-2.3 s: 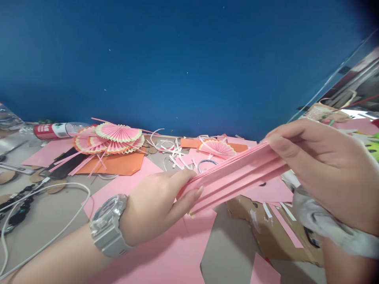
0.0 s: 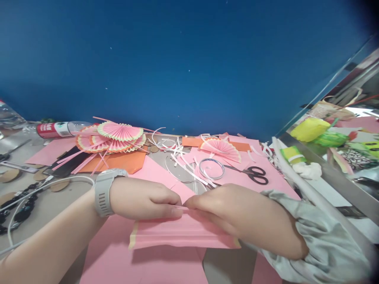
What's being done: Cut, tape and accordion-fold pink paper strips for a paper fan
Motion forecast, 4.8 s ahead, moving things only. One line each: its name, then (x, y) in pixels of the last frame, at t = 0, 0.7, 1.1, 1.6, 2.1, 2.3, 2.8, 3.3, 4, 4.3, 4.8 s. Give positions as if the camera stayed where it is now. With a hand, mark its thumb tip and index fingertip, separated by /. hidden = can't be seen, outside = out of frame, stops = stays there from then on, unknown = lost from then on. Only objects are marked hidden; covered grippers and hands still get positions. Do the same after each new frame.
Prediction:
pleated pink paper with yellow edges: (185, 227) (200, 215) (205, 188) (192, 215) (187, 212) (191, 219) (198, 227) (184, 226) (181, 212) (196, 194) (203, 185)
left hand: (184, 213)/(163, 216) (174, 196)/(158, 213) (173, 166)/(182, 163) (169, 211)/(174, 206) (181, 199)/(171, 213) (174, 203)/(164, 218) (170, 215)/(161, 221) (182, 215)/(181, 222) (183, 204)/(185, 206) (191, 189)/(182, 193) (182, 189)/(178, 191)
right hand: (205, 209)/(200, 216) (227, 198)/(237, 209) (240, 175)/(228, 175) (214, 202)/(207, 209) (208, 207)/(201, 208) (200, 204)/(208, 211) (204, 211)/(200, 215) (198, 204)/(192, 214) (193, 201)/(195, 207) (205, 185)/(215, 193) (235, 178)/(225, 183)

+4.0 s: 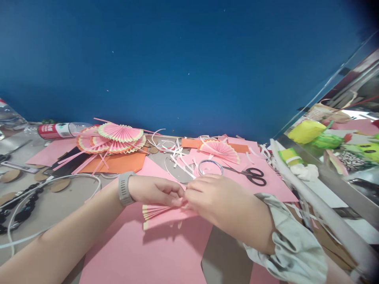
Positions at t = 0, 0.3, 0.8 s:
pleated pink paper with yellow edges: (181, 211) (195, 195) (201, 185)
left hand: (182, 204)/(184, 207) (190, 189)/(182, 193) (181, 189)/(178, 191)
right hand: (192, 201)/(194, 207) (204, 185)/(214, 193) (232, 178)/(223, 183)

